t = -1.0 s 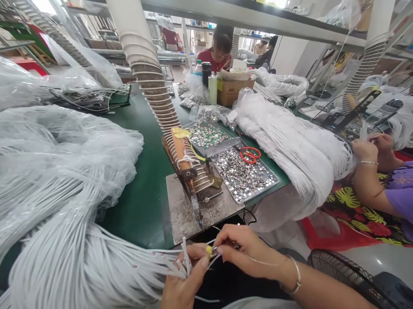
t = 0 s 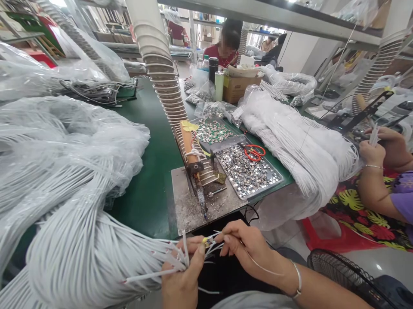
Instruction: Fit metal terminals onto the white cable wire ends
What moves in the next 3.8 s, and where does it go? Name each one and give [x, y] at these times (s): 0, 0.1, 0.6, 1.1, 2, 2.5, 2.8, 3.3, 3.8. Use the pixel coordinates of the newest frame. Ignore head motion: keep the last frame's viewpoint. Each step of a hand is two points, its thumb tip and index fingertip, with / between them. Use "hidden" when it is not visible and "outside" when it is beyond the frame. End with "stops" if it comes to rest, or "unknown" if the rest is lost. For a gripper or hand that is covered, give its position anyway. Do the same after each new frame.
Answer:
bundle of white cables: [105, 251] [105, 250] [104, 245] [103, 245] [103, 246] [105, 241] [105, 242] [103, 243] hidden
thin solder wire: [259, 266] [258, 264] [251, 260] [250, 257] [247, 252] [246, 251] [245, 252] [247, 250] [252, 254]
small metal terminal: [211, 240] [211, 236] [208, 223] [207, 222] [209, 222] [210, 221] [209, 223] [210, 224] [213, 229]
left hand: [201, 247]/[205, 250] [202, 243]/[207, 245] [200, 229]/[207, 231] [200, 232]/[207, 231] [200, 225]/[200, 231] [200, 225]/[201, 232] [200, 228]/[201, 235] [202, 236]/[208, 235] unknown
right hand: [226, 240]/[218, 236] [225, 240]/[221, 243] [220, 232]/[219, 239] [219, 232]/[219, 239] [218, 229]/[216, 235] [217, 228]/[215, 233] [216, 230]/[215, 236] [217, 229]/[218, 235] [223, 229]/[224, 237]

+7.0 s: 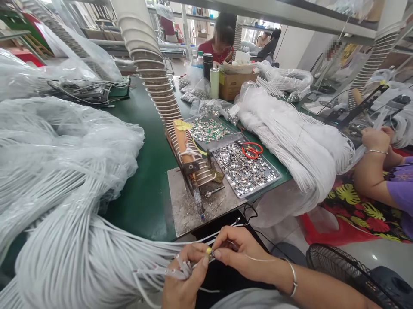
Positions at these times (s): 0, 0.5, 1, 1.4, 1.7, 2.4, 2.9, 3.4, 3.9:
thin solder wire: [257, 259] [258, 258] [249, 261] [246, 253] [244, 252] [243, 251] [241, 250] [243, 247] [260, 246]
small metal terminal: [212, 254] [211, 249] [208, 227] [206, 223] [205, 223] [206, 223] [205, 220] [207, 225] [232, 229]
left hand: [206, 254]/[206, 265] [203, 251]/[205, 262] [200, 231]/[199, 242] [200, 226]/[199, 236] [198, 226]/[197, 237] [200, 225]/[195, 236] [199, 224]/[196, 235] [202, 229]/[199, 238] [186, 250]/[194, 252]
right hand: [214, 255]/[216, 255] [223, 243]/[210, 235] [217, 236]/[216, 243] [215, 229]/[213, 236] [214, 228]/[213, 236] [213, 230]/[211, 235] [212, 226]/[210, 232] [213, 229]/[213, 234] [233, 230]/[234, 238]

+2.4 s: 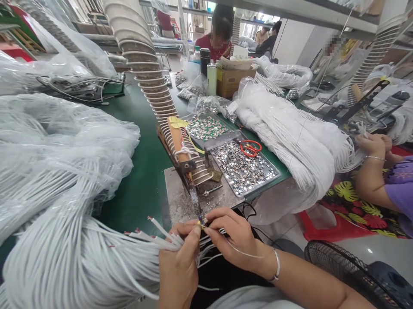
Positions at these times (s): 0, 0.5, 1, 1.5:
bundle of white cables: [87, 253] [89, 251] [87, 251] [90, 261]
thin solder wire: [241, 252] [239, 251] [241, 248] [259, 245]
small metal terminal: [203, 223] [202, 221] [205, 225] [231, 228]
left hand: [197, 225]/[192, 236] [197, 224]/[194, 236] [199, 230]/[197, 239] [184, 251]/[192, 252]
right hand: [211, 231]/[209, 236] [209, 227]/[207, 234] [211, 229]/[211, 235] [232, 229]/[233, 237]

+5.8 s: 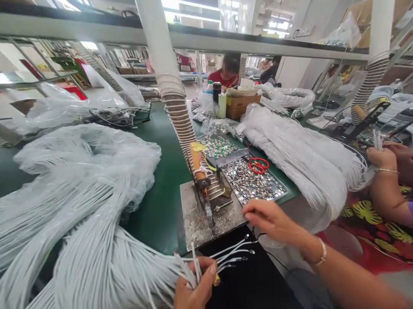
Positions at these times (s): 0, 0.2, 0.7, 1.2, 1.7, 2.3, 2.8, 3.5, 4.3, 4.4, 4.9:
bundle of white cables: [116, 262] [123, 259] [123, 261] [124, 260] [124, 260] [126, 256] [129, 253] [125, 254] [128, 251] [129, 251] [127, 253]
thin solder wire: [277, 228] [273, 264] [269, 280] [269, 282] [273, 300] [266, 289] [266, 287] [267, 288] [263, 275] stops
small metal terminal: [244, 214] [232, 252] [226, 265] [225, 267] [220, 256] [217, 238] [217, 235] [218, 241] [215, 232] [215, 232] [216, 238]
left hand: [214, 262]/[214, 269] [220, 263]/[219, 273] [220, 266]/[219, 273] [220, 265]/[218, 280] [213, 258]/[215, 267] [213, 241]/[212, 251] [211, 240]/[214, 248] [214, 244]/[211, 252] [214, 238]/[208, 249] [215, 239]/[208, 248] [215, 243]/[211, 252]
right hand: [247, 214]/[244, 217] [233, 254]/[230, 258] [228, 266]/[230, 266] [227, 267]/[230, 271] [235, 265]/[226, 263] [232, 252]/[232, 259] [231, 250]/[231, 258] [232, 254]/[231, 260] [228, 246]/[228, 252] [227, 246]/[229, 251] [229, 250]/[231, 255]

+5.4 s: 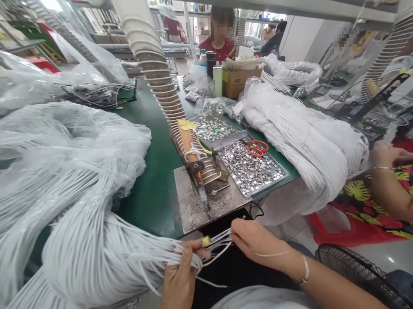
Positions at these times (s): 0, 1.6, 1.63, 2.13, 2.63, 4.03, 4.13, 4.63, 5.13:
bundle of white cables: [113, 247] [121, 214] [123, 212] [117, 227] [111, 241] [109, 245] [108, 244] [109, 243] [112, 242]
thin solder wire: [270, 255] [269, 247] [269, 240] [267, 174] [266, 236] [266, 262] [264, 261] [256, 263] [255, 261]
small metal terminal: hidden hidden hidden hidden [230, 223] [217, 234] [217, 230] [212, 221] [212, 221]
right hand: [235, 234]/[236, 240] [228, 229]/[228, 232] [232, 221]/[230, 225] [242, 165]/[243, 167] [234, 224]/[233, 227] [232, 235]/[228, 237] [230, 235]/[229, 241] [225, 233]/[225, 241] [222, 229]/[223, 236]

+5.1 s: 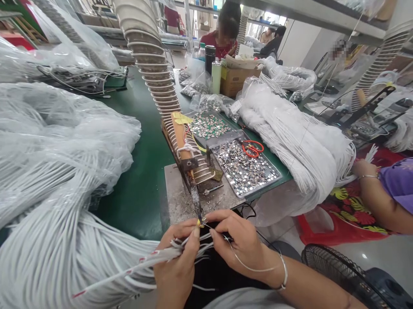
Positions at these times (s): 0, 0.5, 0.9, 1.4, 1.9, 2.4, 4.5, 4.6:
bundle of white cables: [84, 249] [82, 249] [83, 251] [85, 248] [85, 249] [81, 259] hidden [86, 247]
thin solder wire: [248, 268] [247, 267] [246, 262] [247, 260] [248, 257] [272, 251] [270, 192] [261, 223]
small metal terminal: [203, 223] [203, 224] [202, 220] [202, 220] [207, 228] [237, 224] hidden hidden
small metal terminal: hidden hidden hidden hidden hidden hidden [242, 176] [227, 208]
left hand: [195, 230]/[195, 238] [193, 230]/[195, 239] [196, 227]/[193, 236] [196, 226]/[191, 236] [199, 234]/[198, 243] [182, 256]/[192, 255] unknown
right hand: [214, 233]/[215, 241] [214, 236]/[214, 243] [213, 232]/[212, 239] [212, 231]/[213, 237] [212, 232]/[214, 238] [242, 228]/[239, 235] [244, 179]/[240, 182] [232, 206]/[229, 209]

